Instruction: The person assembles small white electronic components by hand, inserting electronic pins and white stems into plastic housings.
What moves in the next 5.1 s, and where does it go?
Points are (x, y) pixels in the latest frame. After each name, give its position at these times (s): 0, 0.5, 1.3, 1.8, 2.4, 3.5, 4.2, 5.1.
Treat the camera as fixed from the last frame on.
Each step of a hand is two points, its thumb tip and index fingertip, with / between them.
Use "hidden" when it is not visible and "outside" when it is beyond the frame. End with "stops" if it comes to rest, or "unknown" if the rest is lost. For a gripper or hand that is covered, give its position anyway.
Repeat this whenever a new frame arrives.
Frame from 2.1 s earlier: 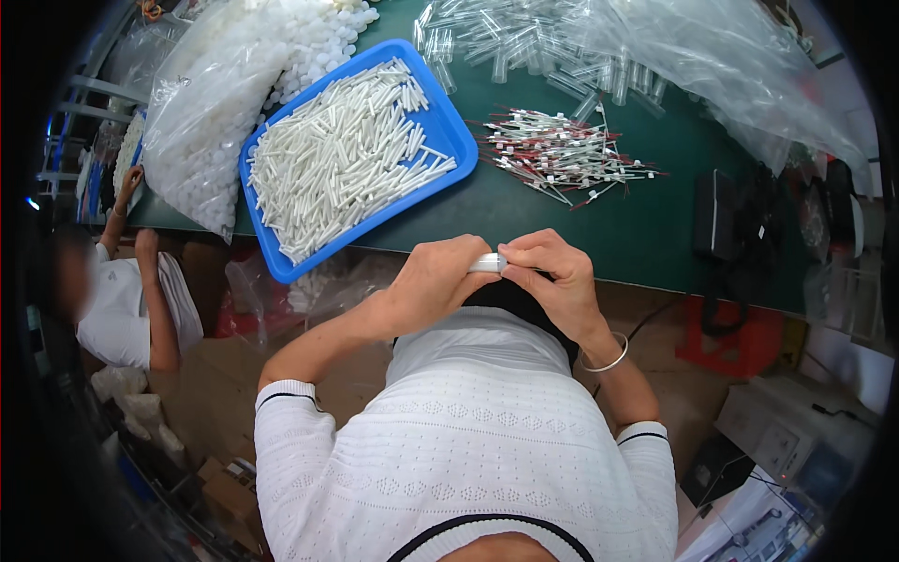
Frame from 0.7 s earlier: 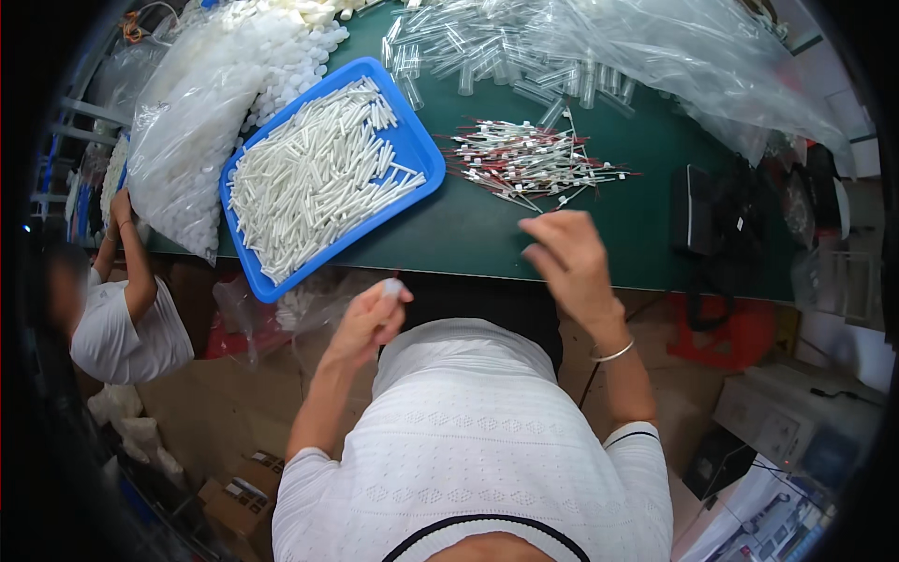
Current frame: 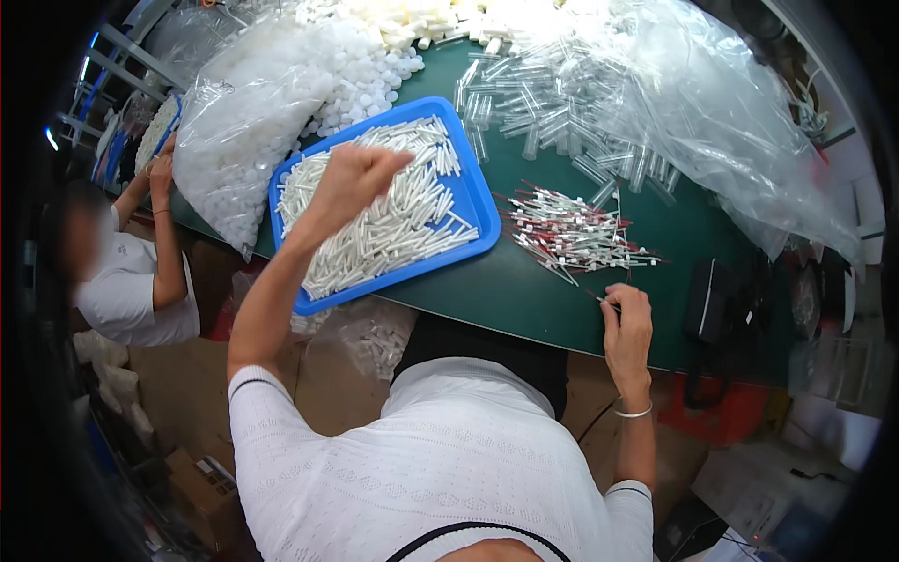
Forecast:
pin with red and white wires: (603, 299) (602, 305) (518, 303) (505, 297) (499, 311) (522, 277) (541, 259) (524, 275)
round translucent cap: hidden hidden (488, 276) (496, 291) (504, 307) (536, 275) (550, 260) (533, 270)
thin white stem: hidden hidden hidden hidden hidden (488, 273) (525, 248) (508, 277)
left hand: (406, 164)/(384, 188) (413, 69)/(412, 62) (476, 273)/(496, 256) (489, 298)/(498, 284) (472, 267)/(481, 247) (488, 278)/(497, 265) (468, 41)/(464, 39) (494, 281)/(502, 267)
right hand: (608, 304)/(611, 299) (604, 309)/(598, 309) (519, 308)/(524, 315) (502, 301)/(506, 300) (503, 314)/(493, 293) (536, 281)/(538, 261) (545, 277)/(544, 249) (546, 272)/(528, 257)

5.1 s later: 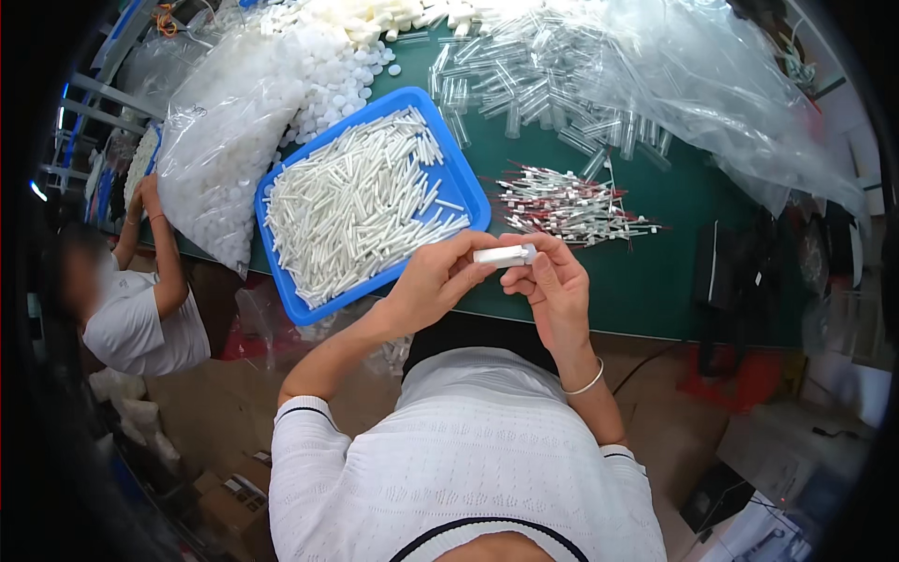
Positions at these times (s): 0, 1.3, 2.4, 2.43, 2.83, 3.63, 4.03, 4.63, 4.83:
round translucent cap: (530, 253) (585, 289) (582, 320) (580, 321) (556, 333) (510, 354) (517, 348) (528, 343) (518, 317)
white cylindrical sleeve: (497, 254) (561, 276) (553, 312) (551, 312) (523, 333) (498, 354) (502, 349) (511, 359) (507, 340)
clear plastic tube: hidden hidden (513, 305) (512, 307) (495, 329) (494, 354) (499, 348) (511, 359) (507, 340)
left hand: (491, 268)/(498, 253) (563, 232)/(553, 233) (522, 317)/(537, 304) (521, 319)/(536, 307) (508, 336)/(523, 325) (500, 356)/(494, 352) (505, 359)/(507, 341) (516, 340)/(518, 376) (498, 307)/(512, 357)
right hand: (543, 254)/(523, 239) (561, 288)/(574, 272) (554, 323)/(556, 303) (552, 323)/(554, 304) (531, 343)/(536, 327) (512, 360)/(514, 350) (520, 353)/(515, 338) (525, 356)/(522, 338) (518, 359)/(543, 307)

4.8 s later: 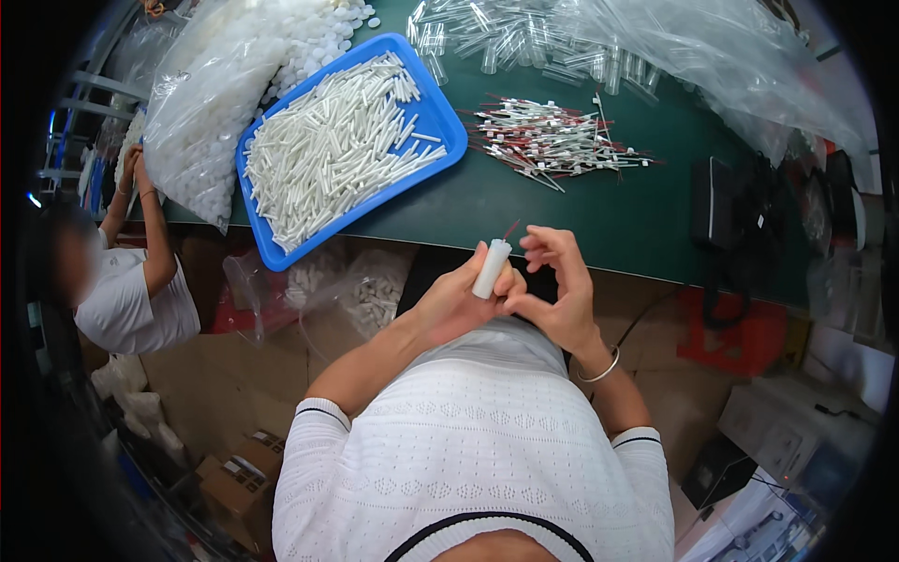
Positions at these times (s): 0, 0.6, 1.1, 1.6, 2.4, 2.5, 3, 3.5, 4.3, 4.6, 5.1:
round translucent cap: (500, 247) (461, 248) hidden hidden hidden hidden hidden hidden hidden hidden hidden
white cylindrical sleeve: (489, 273) (458, 275) hidden hidden hidden hidden hidden hidden hidden hidden hidden
clear plastic tube: (489, 273) (458, 275) hidden hidden hidden hidden hidden hidden hidden hidden hidden
pin with red and white wires: (598, 103) (598, 103) (592, 100) (658, 120) (507, 212) (509, 215) (510, 217) (490, 218) (487, 230) (525, 177) (500, 175)
round translucent cap: hidden hidden hidden hidden (469, 197) (470, 199) (474, 203) (479, 214) (492, 227) (544, 170) (524, 172)
thin white stem: hidden hidden hidden hidden hidden hidden hidden hidden hidden (455, 155) (467, 189)
left hand: (478, 238)/(495, 291) (441, 253)/(471, 271) (373, 283)/(360, 306) (376, 26)/(375, 21) (455, 193)/(479, 180) (456, 196)/(479, 181) (462, 207)/(475, 189) (471, 222)/(476, 205) (424, 152)/(426, 146) (445, 164)/(445, 153) (464, 201)/(469, 188)
right hand: (502, 295)/(526, 234) (491, 282)/(498, 226) (597, 103)/(606, 105) (648, 130)/(640, 120) (506, 219)/(514, 222) (510, 223)/(517, 226) (510, 226)/(519, 230) (488, 227)/(495, 225) (494, 230)/(482, 221) (556, 173)/(543, 158) (537, 176)/(527, 159)

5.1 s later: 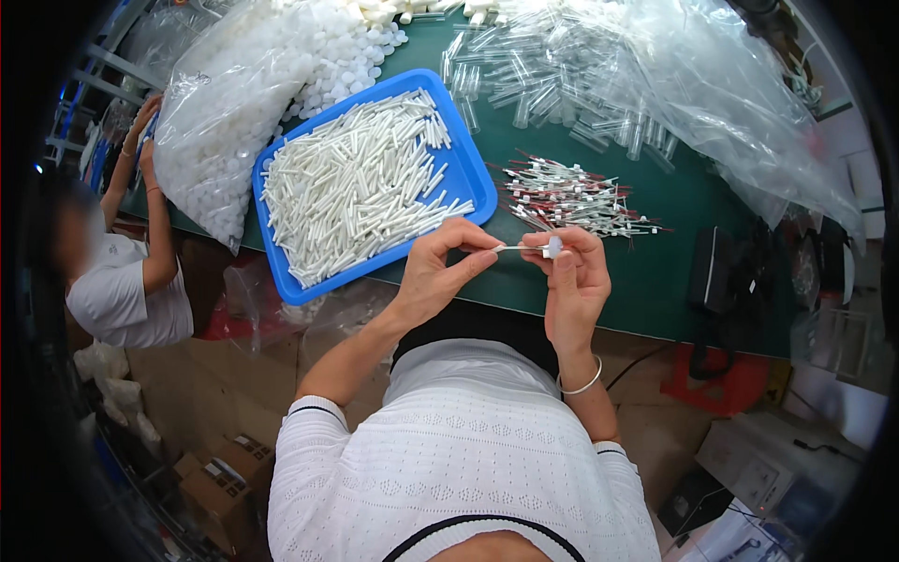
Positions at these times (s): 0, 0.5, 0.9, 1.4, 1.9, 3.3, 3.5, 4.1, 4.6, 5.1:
pin with red and white wires: (535, 249) (539, 248) (529, 254) (517, 261) (519, 239) (561, 256) (551, 232) (533, 263) (518, 265) hidden
round translucent cap: (555, 246) (561, 243) (547, 254) (527, 258) (527, 239) (571, 254) (563, 230) (540, 257) (526, 259) (550, 264)
thin white stem: (496, 249) (498, 255) (498, 253) (509, 260) (505, 234) (540, 251) (530, 228) (510, 260) (496, 265) hidden
white cylindrical sleeve: hidden hidden hidden hidden hidden (426, 52) (478, 190) (502, 251) (496, 256) (521, 244)
left hand: (492, 260)/(498, 248) (491, 262)/(494, 256) (491, 260)/(491, 252) (499, 271)/(500, 262) (484, 243)/(485, 230) (423, 58)/(425, 54) (470, 194)/(477, 181) (486, 264)/(493, 246) (481, 267)/(495, 242) (511, 246)/(524, 230)
right hand: (568, 253)/(558, 232) (571, 250)/(560, 232) (556, 258)/(551, 239) (522, 259)/(520, 255) (527, 228)/(515, 239) (571, 260)/(566, 241) (567, 233)/(555, 214) (554, 257)/(535, 244) (529, 265)/(522, 247) (531, 264)/(541, 244)

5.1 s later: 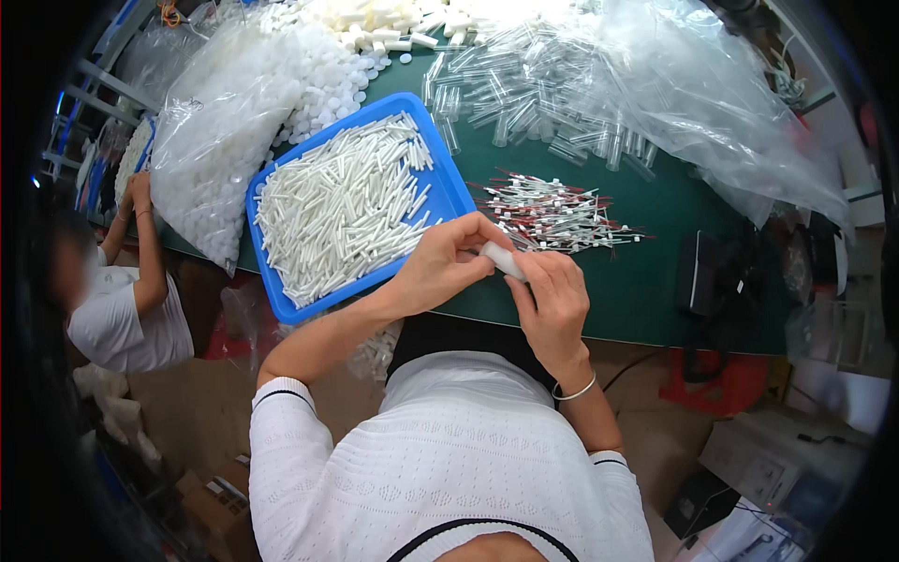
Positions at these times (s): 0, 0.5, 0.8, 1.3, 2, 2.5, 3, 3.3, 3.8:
round translucent cap: (531, 276) (556, 279) (551, 275) (554, 269) (522, 301) (501, 322) (505, 348) (542, 331) (542, 330)
white cylindrical sleeve: (501, 259) (536, 264) (531, 259) (526, 257) (502, 298) (487, 322) (491, 360) (532, 348) (533, 347)
clear plastic tube: hidden hidden hidden (486, 260) (475, 297) (483, 322) (491, 360) (532, 348) (533, 347)
left hand: (492, 261)/(503, 245) (456, 137)/(457, 123) (457, 148)/(461, 130) (498, 274)/(514, 249) (479, 314)/(492, 293) (487, 314)/(479, 330) (500, 355)/(493, 360) (540, 340)/(535, 345) (533, 327)/(546, 332)
right hand: (512, 278)/(520, 257) (540, 277)/(548, 265) (536, 271)/(541, 253) (533, 272)/(531, 248) (518, 308)/(516, 294) (504, 331)/(504, 317) (517, 355)/(516, 336) (530, 353)/(511, 345) (549, 334)/(523, 351)

